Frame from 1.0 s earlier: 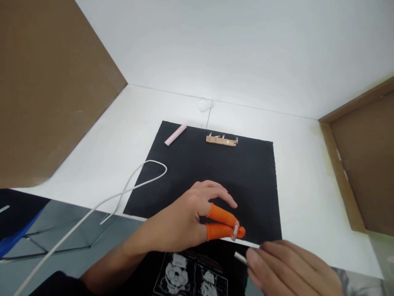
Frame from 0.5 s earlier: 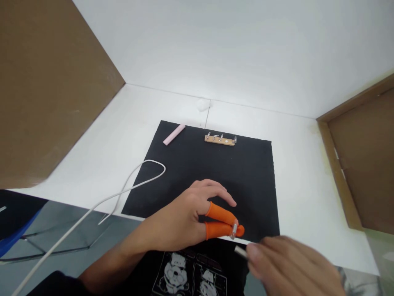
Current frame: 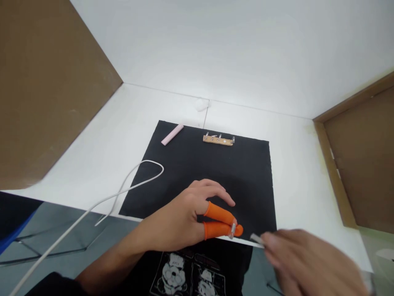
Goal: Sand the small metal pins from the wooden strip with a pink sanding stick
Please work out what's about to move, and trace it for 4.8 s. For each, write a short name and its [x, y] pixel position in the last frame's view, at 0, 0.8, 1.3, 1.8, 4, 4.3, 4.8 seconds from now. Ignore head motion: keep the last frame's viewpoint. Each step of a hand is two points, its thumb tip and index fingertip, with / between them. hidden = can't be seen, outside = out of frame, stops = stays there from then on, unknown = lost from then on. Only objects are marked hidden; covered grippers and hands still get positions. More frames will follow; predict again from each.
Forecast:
slim metal hand tool: [262, 242] [241, 253] [246, 241] [277, 218] [247, 232] [264, 192] [255, 168]
small clear nail tip: [233, 230] [233, 226] [232, 225] [230, 223] [231, 219] [222, 153] [231, 138]
left hand: [234, 235]/[237, 235] [235, 231]/[238, 232] [233, 229]/[237, 230] [233, 229]/[235, 229] [233, 224]/[236, 223] [220, 155]/[221, 155] [224, 139]/[227, 142]
right hand: [271, 246]/[257, 242] [262, 250]/[251, 245] [265, 242]/[251, 234] [276, 229]/[264, 222] [265, 232]/[256, 234] [253, 186]/[251, 180] [249, 166]/[245, 163]

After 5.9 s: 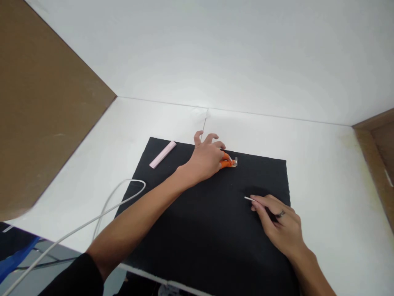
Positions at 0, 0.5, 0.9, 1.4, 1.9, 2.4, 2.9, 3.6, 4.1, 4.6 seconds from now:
slim metal hand tool: [264, 206] [264, 207] [262, 207] [261, 205] [259, 203] [260, 201] [262, 199] [264, 198] [308, 141] hidden
small clear nail tip: [236, 160] [236, 160] [236, 160] [235, 168] [236, 170] [217, 204] [213, 206] [216, 208] [234, 124] [241, 111]
left hand: [227, 161]/[228, 164] [231, 173]/[229, 159] [237, 171]/[234, 166] [235, 170]/[234, 170] [235, 170]/[237, 172] [222, 206]/[219, 203] [213, 218]/[209, 201] [214, 208]/[216, 209] [235, 129]/[234, 132] [241, 119]/[240, 116]
right hand: [256, 203]/[249, 198] [256, 202]/[249, 199] [255, 202]/[248, 198] [250, 204]/[248, 197] [247, 203]/[246, 194] [249, 201]/[249, 192] [250, 199]/[252, 191] [252, 196]/[255, 191] [280, 136]/[274, 137] [325, 97]/[349, 54]

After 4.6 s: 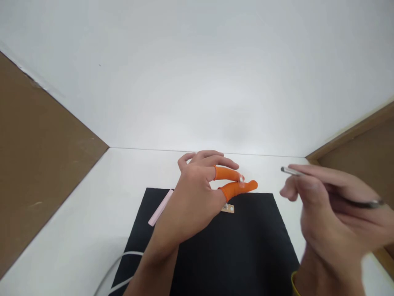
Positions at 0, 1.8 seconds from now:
slim metal hand tool: [326, 189] [310, 201]
small clear nail tip: [242, 180] [252, 195]
left hand: [242, 184]/[243, 185] [248, 193]/[252, 202]
right hand: [292, 181]/[296, 172] [287, 227]/[282, 212]

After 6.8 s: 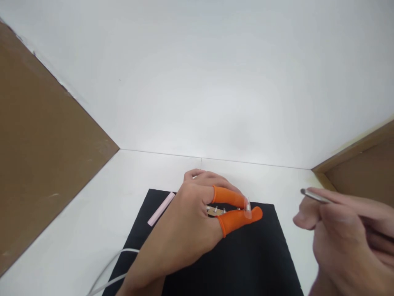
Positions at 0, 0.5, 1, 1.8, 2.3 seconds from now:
slim metal hand tool: [336, 206] [352, 192] [332, 209] [332, 202] outside
small clear nail tip: [248, 210] [248, 210] [247, 210] [248, 211] [259, 215]
left hand: [258, 214]/[251, 217] [257, 216]/[249, 218] [257, 216]/[250, 218] [252, 214]/[249, 218] [261, 226]/[259, 228]
right hand: [317, 202]/[319, 198] [275, 248]/[275, 227] [278, 258]/[273, 223] [295, 235]/[287, 212] [387, 239]/[371, 220]

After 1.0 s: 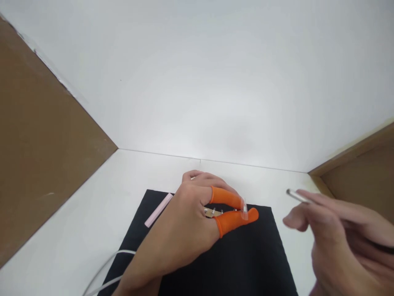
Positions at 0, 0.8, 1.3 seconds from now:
slim metal hand tool: [326, 211] [326, 205] outside
small clear nail tip: [244, 211] [246, 212] [256, 216]
left hand: [254, 217]/[247, 219] [250, 216]/[247, 219] [258, 228]/[256, 229]
right hand: [273, 259]/[269, 225] [290, 236]/[284, 213] [377, 241]/[363, 222]

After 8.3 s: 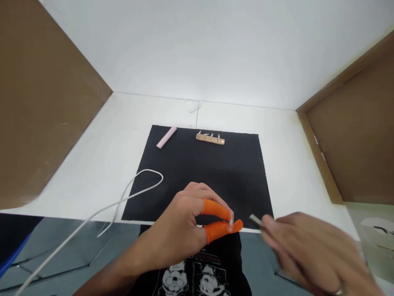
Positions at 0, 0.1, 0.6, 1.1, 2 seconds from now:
slim metal hand tool: [263, 225] [242, 246] [285, 235] [298, 228] [284, 229]
right hand: [271, 237]/[261, 233] [269, 234]/[256, 234] [274, 226]/[260, 228] [272, 208]/[266, 213] [268, 210]/[259, 211]

